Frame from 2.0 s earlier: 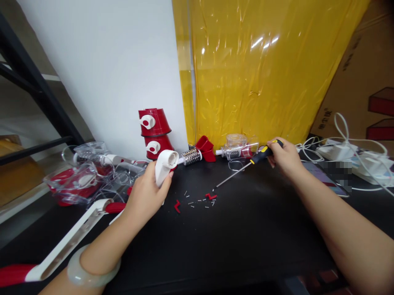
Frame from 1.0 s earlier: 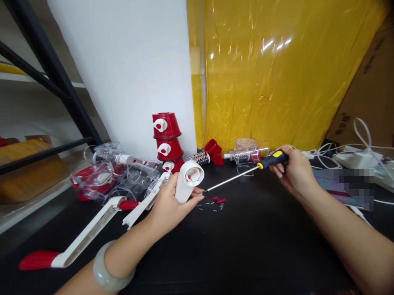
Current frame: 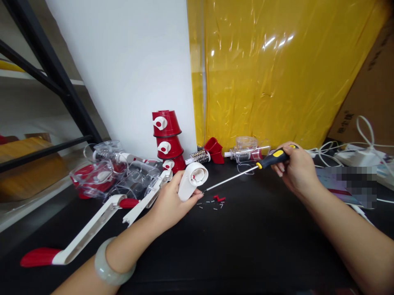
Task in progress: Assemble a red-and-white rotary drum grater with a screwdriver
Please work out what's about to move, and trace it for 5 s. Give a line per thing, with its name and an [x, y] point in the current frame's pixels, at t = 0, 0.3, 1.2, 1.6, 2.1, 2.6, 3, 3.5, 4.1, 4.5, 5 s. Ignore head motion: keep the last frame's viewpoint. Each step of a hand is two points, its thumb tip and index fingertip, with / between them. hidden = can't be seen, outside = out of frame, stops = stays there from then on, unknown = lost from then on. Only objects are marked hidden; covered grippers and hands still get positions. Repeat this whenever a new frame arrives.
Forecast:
white crank handle with red grip: [190, 184] [189, 184] [180, 174] [182, 175] [182, 175] [183, 175] [183, 174] [179, 172] stops
black and yellow screwdriver: [259, 166] [259, 166] [284, 154] [277, 162] [273, 164] [272, 164] [270, 165] [253, 159] [248, 159] [248, 160] [243, 164]
left hand: [200, 194]/[194, 180] [200, 193]/[193, 180] [186, 179]/[185, 180] [187, 179]/[187, 183] [187, 179]/[187, 183] [187, 179]/[187, 183] [188, 179]/[186, 184] [184, 177]/[182, 178] [184, 177]/[180, 180] stops
right hand: [279, 147]/[283, 154] [279, 147]/[283, 154] [330, 148]/[324, 149] [330, 157]/[319, 156] [327, 161]/[318, 157] [327, 160]/[317, 157] [323, 162]/[316, 159] [304, 159]/[297, 149] [280, 154]/[273, 149] [282, 156]/[275, 151] [278, 157]/[270, 149]

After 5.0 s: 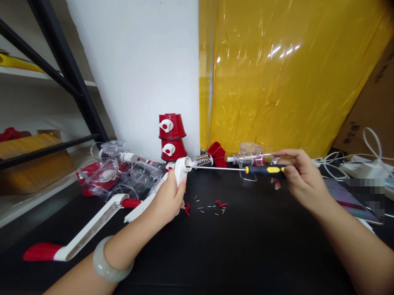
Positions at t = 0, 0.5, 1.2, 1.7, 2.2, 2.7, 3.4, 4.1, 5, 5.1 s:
right hand: [283, 165]/[275, 156] [290, 159]/[291, 150] [272, 162]/[270, 158] [275, 158]/[265, 158] [282, 159]/[274, 152] [275, 160]/[270, 156] [264, 165]/[266, 172] [266, 165]/[268, 156] [262, 164]/[262, 159] [265, 171]/[265, 156]

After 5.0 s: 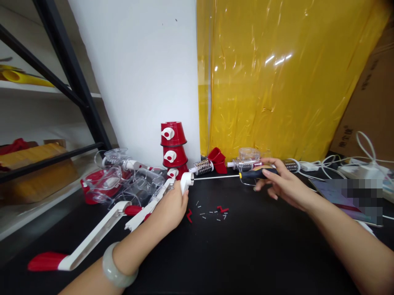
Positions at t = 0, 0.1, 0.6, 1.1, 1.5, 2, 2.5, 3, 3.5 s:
right hand: [261, 169]/[261, 164] [263, 175]/[263, 161] [258, 180]/[259, 162] [259, 180]/[261, 161] [257, 170]/[261, 179] [258, 169]/[264, 181] [257, 173]/[259, 176] [257, 177]/[255, 171] [259, 167]/[262, 176]

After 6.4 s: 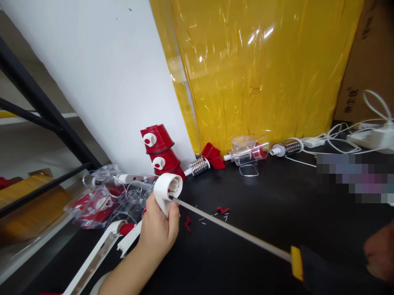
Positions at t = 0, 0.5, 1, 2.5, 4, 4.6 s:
white crank handle with red grip: [163, 197] [167, 190] [152, 183] [165, 203] [157, 232] [156, 249]
black and yellow screwdriver: hidden hidden [250, 183] [244, 168] [251, 176] [251, 176]
left hand: [172, 204]/[163, 190] [171, 195]/[172, 184] [160, 190]/[148, 180] [168, 213]/[170, 198] [172, 210]/[168, 215] [170, 230]/[167, 226]

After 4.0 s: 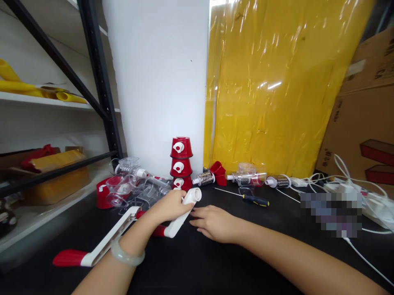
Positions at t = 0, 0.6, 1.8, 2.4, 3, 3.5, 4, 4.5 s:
white crank handle with red grip: [180, 217] [174, 231] [171, 235] [172, 235] [176, 229] stops
red grater base with white knob: [181, 147] [181, 147] [179, 148] [179, 149] [204, 175] [215, 182] [214, 185] [213, 189]
left hand: [193, 203]/[187, 207] [187, 219]/[182, 217] [189, 222]/[180, 213] [195, 218]/[181, 213] [196, 187]/[184, 169] [222, 191]/[216, 166] [221, 196]/[215, 170] [220, 195]/[215, 171]

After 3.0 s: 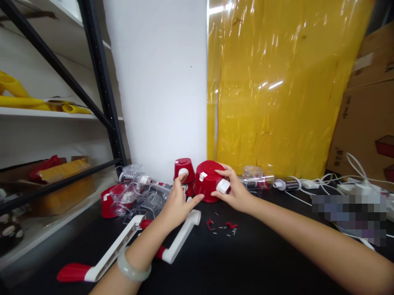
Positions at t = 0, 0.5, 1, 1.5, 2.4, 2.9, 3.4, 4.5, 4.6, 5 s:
red grater base with white knob: [209, 181] [224, 186] [223, 190] [222, 194] [224, 189] [221, 189] [219, 189] [212, 194] stops
left hand: [201, 195]/[188, 175] [228, 198]/[221, 171] [227, 202]/[220, 175] [226, 202]/[220, 176] [227, 201]/[219, 171] [224, 199]/[216, 172] [221, 198]/[214, 174] [215, 201]/[206, 182] [215, 201]/[206, 182] [217, 196]/[208, 182]
right hand: [212, 194]/[216, 173] [230, 194]/[232, 182] [236, 186]/[234, 200] [229, 197]/[234, 195] [237, 186]/[238, 203] [230, 193]/[237, 197] [232, 199]/[235, 185] [246, 181]/[256, 158] [245, 179]/[253, 157] [245, 169]/[254, 157]

